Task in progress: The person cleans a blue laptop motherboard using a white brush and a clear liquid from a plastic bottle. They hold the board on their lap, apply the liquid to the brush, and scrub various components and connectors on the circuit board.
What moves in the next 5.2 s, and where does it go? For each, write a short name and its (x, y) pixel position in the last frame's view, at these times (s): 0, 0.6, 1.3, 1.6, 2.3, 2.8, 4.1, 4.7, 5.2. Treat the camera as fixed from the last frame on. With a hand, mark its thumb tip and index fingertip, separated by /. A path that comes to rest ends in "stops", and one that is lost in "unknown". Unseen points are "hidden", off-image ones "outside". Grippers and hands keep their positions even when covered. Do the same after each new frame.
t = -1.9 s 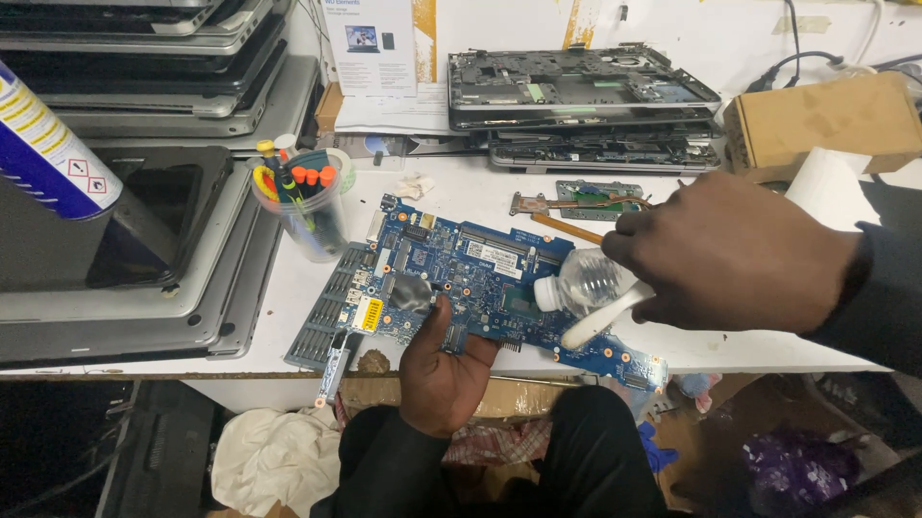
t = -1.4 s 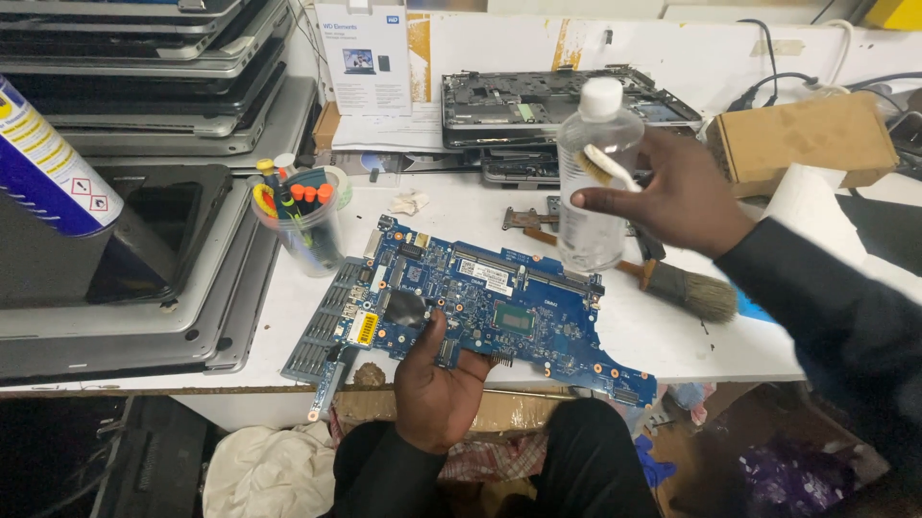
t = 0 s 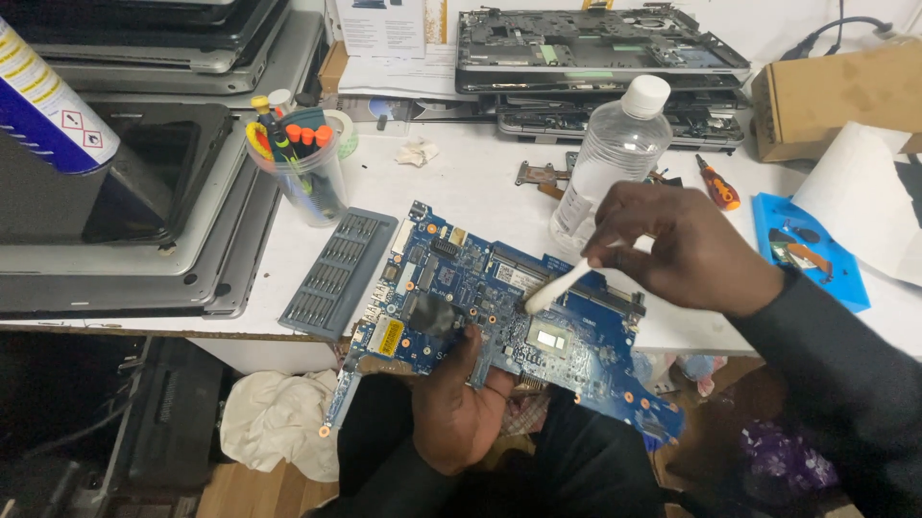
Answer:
blue laptop motherboard: (504, 321) (509, 329) (515, 330) (509, 325) (477, 301) (478, 298) (499, 297) (490, 298) (481, 287)
small white brush: (573, 276) (564, 315) (576, 299) (549, 329) (549, 347) (560, 353) (638, 386) (597, 368) (576, 358)
left hand: (468, 336)/(483, 302) (474, 357)/(474, 337) (476, 338)/(474, 295) (477, 367)/(473, 341) (445, 330)/(438, 312) (441, 323)/(435, 306) (454, 333)/(445, 296) (447, 338)/(437, 303) (454, 357)/(437, 326)
right hand: (588, 261)/(588, 260) (584, 299)/(579, 293) (594, 270)/(589, 279) (579, 298)/(561, 308) (596, 333)/(571, 342) (600, 352)/(589, 355) (668, 413)/(650, 388) (646, 393)/(613, 388) (618, 382)/(592, 370)

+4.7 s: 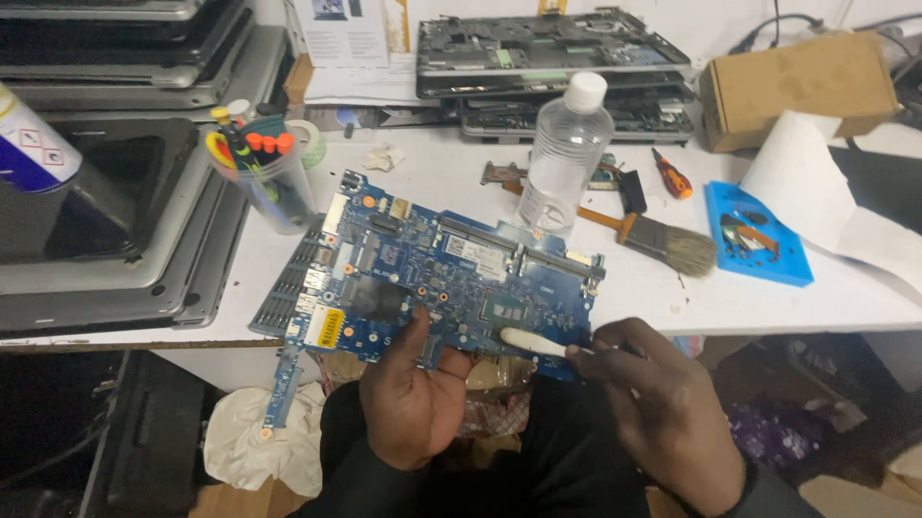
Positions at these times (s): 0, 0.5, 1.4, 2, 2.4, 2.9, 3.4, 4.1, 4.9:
blue laptop motherboard: (458, 292) (446, 278) (412, 267) (387, 249) (428, 258) (440, 264) (453, 245) (463, 260) (473, 294)
clear plastic bottle with white cap: (563, 158) (563, 158) (563, 158) (563, 158) (563, 158) (569, 130) (617, 235) (606, 246) (640, 280)
small white brush: (555, 348) (535, 340) (496, 345) (554, 346) (728, 207) (607, 148) (658, 260) (642, 274) (703, 331)
left hand: (418, 332)/(408, 300) (421, 348)/(402, 318) (374, 318)/(338, 282) (377, 321)/(350, 286) (377, 272)/(383, 259) (411, 313)/(412, 298) (423, 276)/(426, 254) (439, 286)/(427, 258) (456, 330)/(436, 319)
right hand: (601, 368)/(570, 366) (575, 360)/(550, 350) (544, 378)/(510, 355) (601, 373)/(568, 364) (620, 222)/(644, 192) (550, 177)/(574, 142) (676, 269)/(628, 189) (673, 268)/(623, 197) (705, 304)/(665, 226)

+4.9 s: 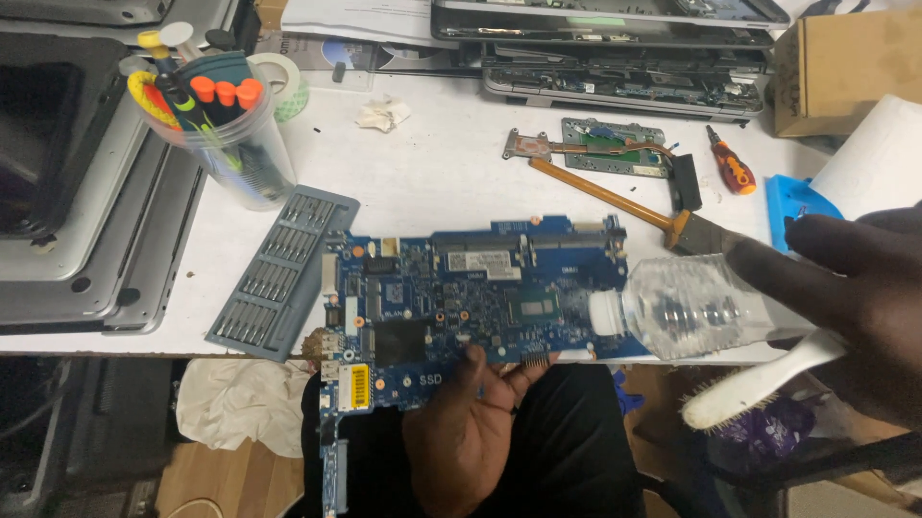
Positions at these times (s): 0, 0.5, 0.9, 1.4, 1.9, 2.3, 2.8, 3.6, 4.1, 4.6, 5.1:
clear plastic bottle with white cap: (699, 305) (692, 323) (688, 317) (672, 309) (672, 300) (676, 303) (523, 87) (531, 107) stops
small white brush: (771, 377) (762, 392) (746, 380) (721, 366) (712, 354) (716, 323) (548, 126) (602, 316) (578, 324) (553, 333) (630, 316)
left hand: (470, 351)/(446, 336) (489, 340)/(478, 333) (498, 359)/(497, 351) (496, 358)/(499, 380) (528, 438)/(515, 415) (480, 369)/(479, 269) (491, 361)/(487, 271) (495, 355)/(490, 273) stops
right hand: (771, 339)/(741, 243) (770, 348)/(733, 265) (719, 425)/(712, 267) (771, 339)/(698, 261) (764, 323)/(694, 253) (729, 340)/(673, 237) (516, 153)/(521, 82) (654, 318)/(614, 314) (618, 358)/(595, 322) (608, 341)/(577, 327) (695, 351)/(630, 322)

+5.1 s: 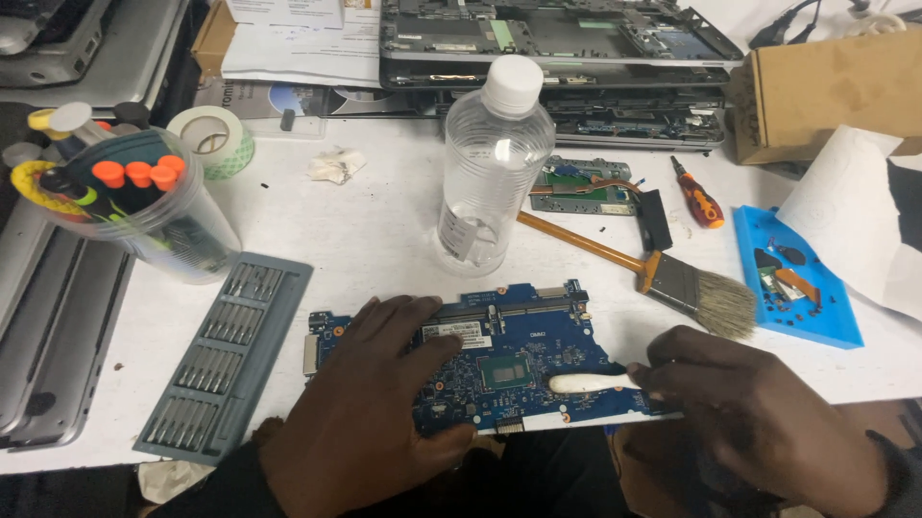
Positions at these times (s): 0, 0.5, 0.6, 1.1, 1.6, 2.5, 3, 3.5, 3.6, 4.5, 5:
clear plastic bottle with white cap: (490, 173) (490, 173) (490, 173) (490, 173) (490, 173) (490, 173) (490, 173) (490, 173) (490, 173) (708, 372) (686, 367)
small white brush: (611, 381) (558, 396) (629, 389) (584, 383) (538, 409) (614, 396) (581, 354) (695, 191) (602, 168) (749, 409) (717, 410)
right hand: (681, 419)/(611, 388) (638, 418)/(585, 393) (700, 416)/(632, 393) (667, 403)/(612, 386) (604, 417)/(556, 398) (647, 441)/(622, 409) (642, 383)/(603, 368) (569, 248)/(587, 200) (510, 248)/(562, 199) (771, 431)/(719, 321) (763, 414)/(695, 317)

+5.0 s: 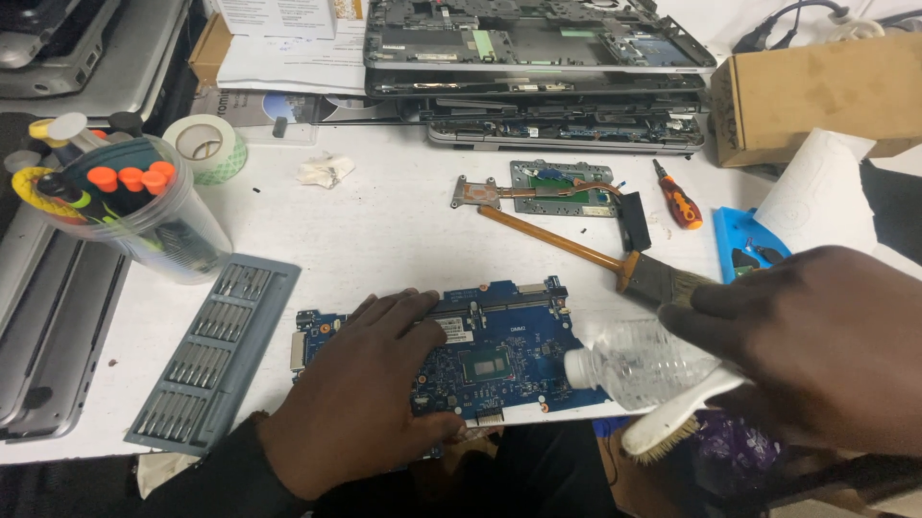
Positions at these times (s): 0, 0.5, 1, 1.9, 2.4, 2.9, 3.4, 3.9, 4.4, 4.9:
clear plastic bottle with white cap: (660, 363) (649, 359) (648, 330) (606, 313) (648, 347) (645, 218) (486, 180) stops
small white brush: (689, 404) (685, 402) (677, 373) (632, 355) (682, 396) (723, 232) (550, 254) (490, 334) (575, 327) (552, 354)
right hand: (733, 407)/(668, 315) (724, 406)/(658, 316) (710, 381)/(663, 300) (675, 327)/(624, 282) (729, 369)/(659, 312) (658, 276)/(628, 185) (543, 286)/(569, 237) (535, 332)/(519, 337) (597, 329)/(588, 339) (581, 351)/(585, 365)

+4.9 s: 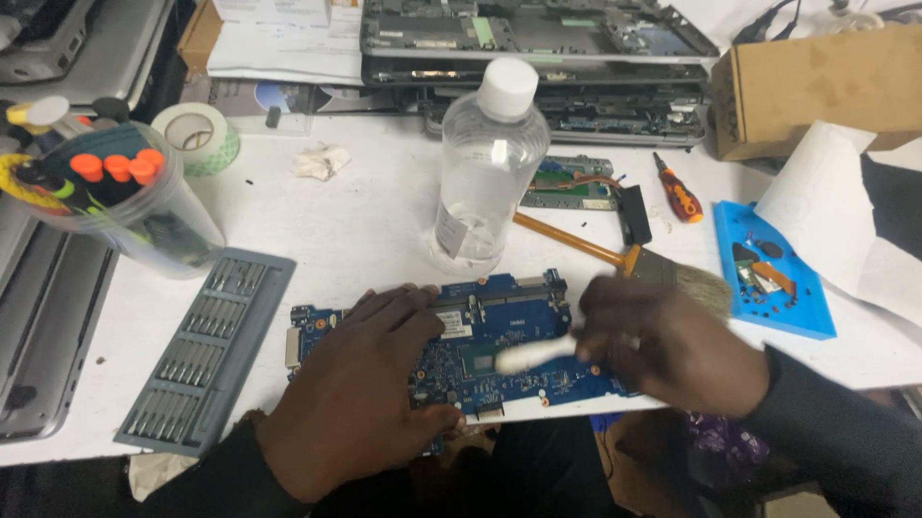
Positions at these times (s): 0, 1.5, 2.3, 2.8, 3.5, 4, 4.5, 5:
small white brush: (555, 350) (568, 347) (597, 343) (589, 322) (550, 350) (556, 312) (555, 302) (543, 358)
right hand: (584, 346)/(587, 361) (600, 354)/(591, 364) (626, 344)/(614, 355) (623, 343)/(610, 357) (578, 306)/(568, 316) (577, 298)/(566, 305) (574, 297)/(578, 314) (571, 327)/(568, 333)

